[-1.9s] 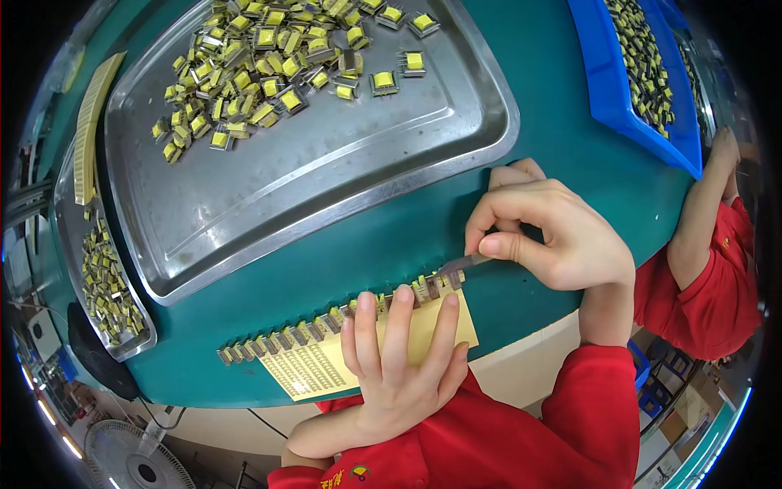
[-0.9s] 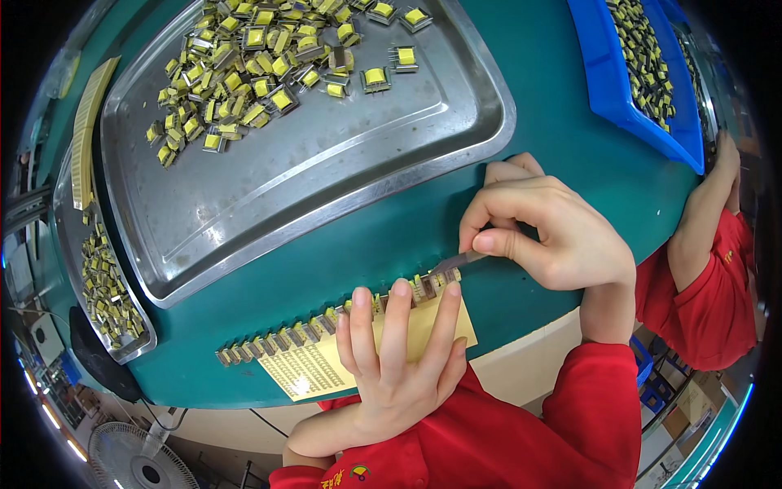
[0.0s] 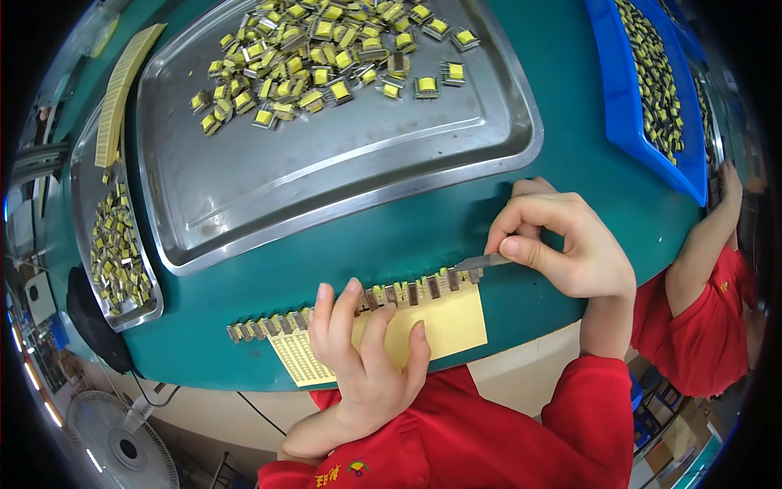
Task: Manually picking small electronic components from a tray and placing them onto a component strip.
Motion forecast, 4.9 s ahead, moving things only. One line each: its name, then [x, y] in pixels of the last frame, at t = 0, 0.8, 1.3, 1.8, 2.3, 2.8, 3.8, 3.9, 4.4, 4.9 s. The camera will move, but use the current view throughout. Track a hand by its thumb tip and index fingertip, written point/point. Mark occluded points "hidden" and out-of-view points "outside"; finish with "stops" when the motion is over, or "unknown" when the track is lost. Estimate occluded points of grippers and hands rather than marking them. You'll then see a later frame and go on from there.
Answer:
thin metal blade: [481, 262] [478, 245] [474, 255] [491, 242] [500, 255] stops
left hand: [413, 324]/[387, 303] [409, 307]/[397, 265] [412, 309]/[395, 261] [431, 306]/[423, 268] [457, 315]/[462, 294] [455, 288]/[465, 264] [458, 288]/[466, 275] [457, 288]/[467, 274] [455, 286]/[459, 259] [451, 305]/[453, 287]
right hand: [502, 257]/[501, 252] [498, 265]/[490, 229] [495, 265]/[492, 242] [514, 235]/[508, 225] [516, 244]/[513, 239] [515, 238]/[511, 236] [514, 251]/[509, 247] stops

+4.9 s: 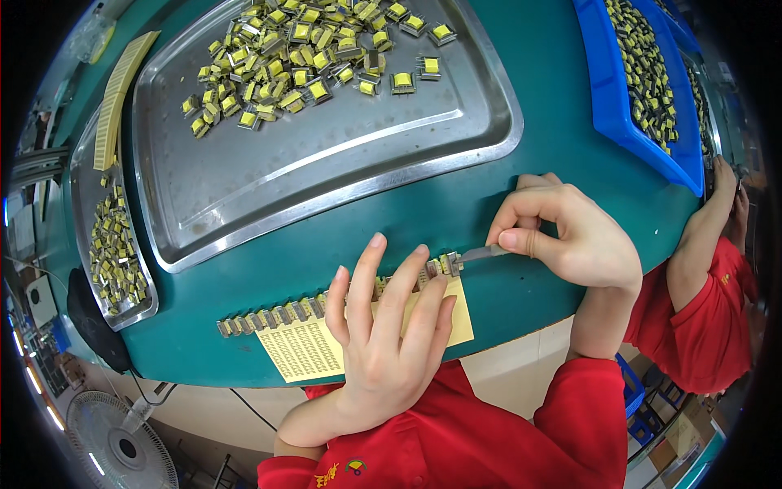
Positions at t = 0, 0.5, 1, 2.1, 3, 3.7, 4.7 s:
thin metal blade: [484, 252] [482, 252] [480, 252] [485, 203] [430, 245] [398, 270] [396, 277]
right hand: [497, 240]/[496, 239] [498, 239]/[495, 238] [497, 239]/[494, 238] [503, 197]/[500, 200] [454, 237]/[457, 232] [424, 266]/[431, 261] [416, 269]/[423, 264]

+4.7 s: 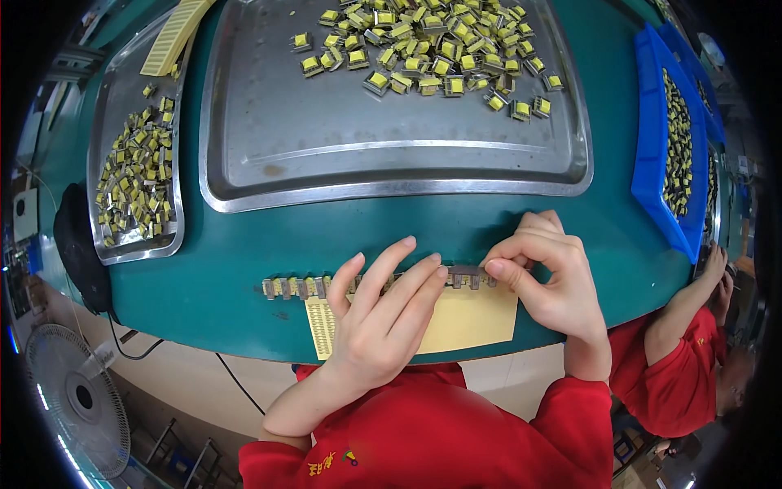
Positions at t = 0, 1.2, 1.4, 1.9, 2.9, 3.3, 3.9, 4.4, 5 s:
thin metal blade: [468, 270] [470, 271] [472, 271] [471, 272] [469, 271] [468, 271] [465, 271] [466, 273] [491, 221]
left hand: [427, 292]/[433, 271] [411, 299]/[416, 267] [410, 301]/[411, 270] [413, 300]/[413, 271] [418, 298]/[419, 276] [417, 300]/[422, 284] [428, 292]/[431, 279] [420, 297]/[433, 284] [421, 292]/[432, 282]
right hand: [489, 266]/[494, 263] [493, 264]/[499, 266] [494, 262]/[499, 266] [494, 263]/[499, 267] [494, 262]/[496, 266] [493, 264]/[497, 267] [492, 265]/[497, 267] [493, 266]/[497, 268] [517, 215]/[520, 217]

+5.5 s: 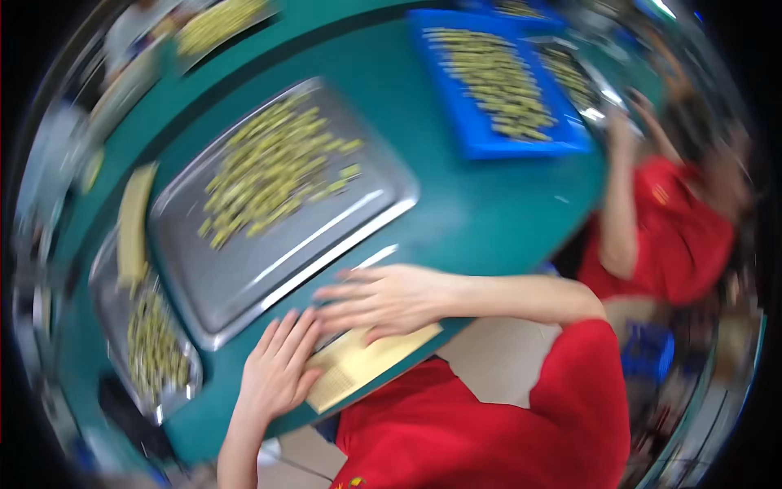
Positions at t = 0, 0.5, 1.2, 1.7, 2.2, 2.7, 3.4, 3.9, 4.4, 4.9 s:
row of small yellow transformers: [328, 339] [320, 336] [299, 338] [320, 331] [329, 330] [320, 325] [179, 333] [136, 336] hidden hidden
left hand: [316, 370]/[312, 320] [312, 360]/[302, 309] [293, 367]/[274, 314] [293, 362]/[260, 328] [330, 336]/[295, 310] [325, 328]/[307, 319] [184, 338]/[169, 326] [128, 334]/[125, 340] [135, 356]/[135, 355] [176, 248]/[169, 234]
right hand: [368, 343]/[320, 323] [335, 341]/[299, 323] [319, 331]/[279, 316] [350, 315]/[339, 287] [364, 314]/[337, 291] [336, 326]/[320, 304] [193, 320]/[176, 310] [131, 324]/[124, 314] [138, 351]/[126, 345] [228, 148]/[231, 133]

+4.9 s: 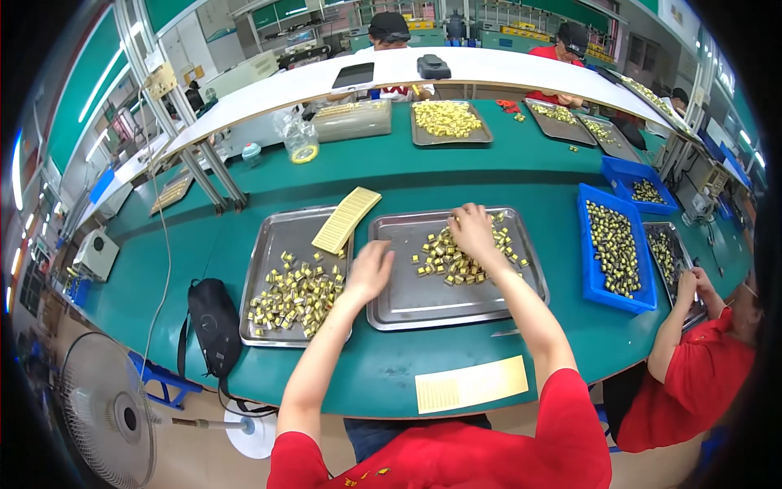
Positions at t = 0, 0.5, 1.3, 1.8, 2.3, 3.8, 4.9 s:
left hand: [390, 254]/[386, 242] [448, 218]/[449, 210] [443, 248]/[434, 240] [424, 275]/[422, 266] [422, 305]/[419, 290] [407, 378]/[407, 362] [408, 379]/[411, 361]
right hand: [451, 220]/[455, 213] [463, 218]/[472, 213] [447, 248]/[443, 233] [443, 263]/[443, 249] [457, 288]/[455, 281] [423, 377]/[426, 361] [425, 374]/[424, 356]

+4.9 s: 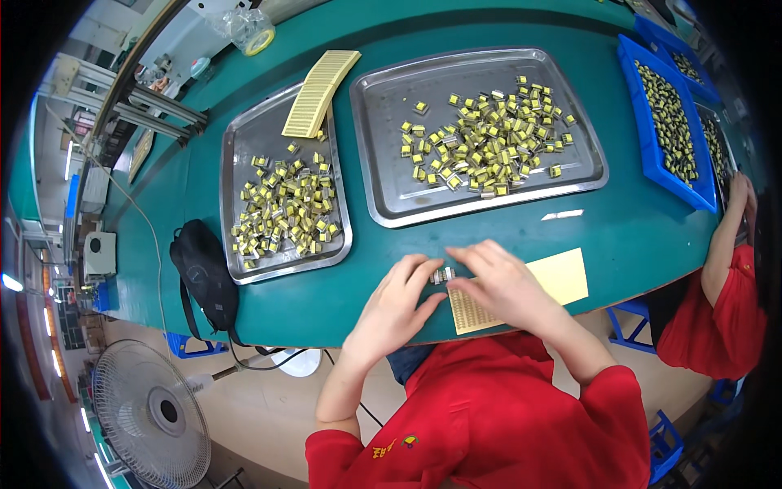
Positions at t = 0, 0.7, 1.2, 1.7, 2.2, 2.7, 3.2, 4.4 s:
small yellow transformer: hidden [438, 197] [448, 257] [464, 273] stops
small yellow transformer: hidden [484, 207] [478, 253] [481, 266] [475, 269] stops
small yellow transformer: hidden hidden hidden hidden hidden hidden [413, 170] [485, 251]
left hand: [438, 290]/[438, 266] [438, 204]/[438, 190] [438, 254]/[448, 239] [460, 285]/[462, 262] [461, 284]/[463, 261] [459, 285]/[460, 263] [413, 179]/[402, 169] [483, 265]/[482, 235]
right hand: [460, 280]/[455, 256] [491, 205]/[483, 197] [486, 248]/[474, 238] [484, 277]/[485, 256] [484, 278]/[476, 258] [477, 283]/[468, 259] [439, 181]/[437, 163] [515, 254]/[505, 226]

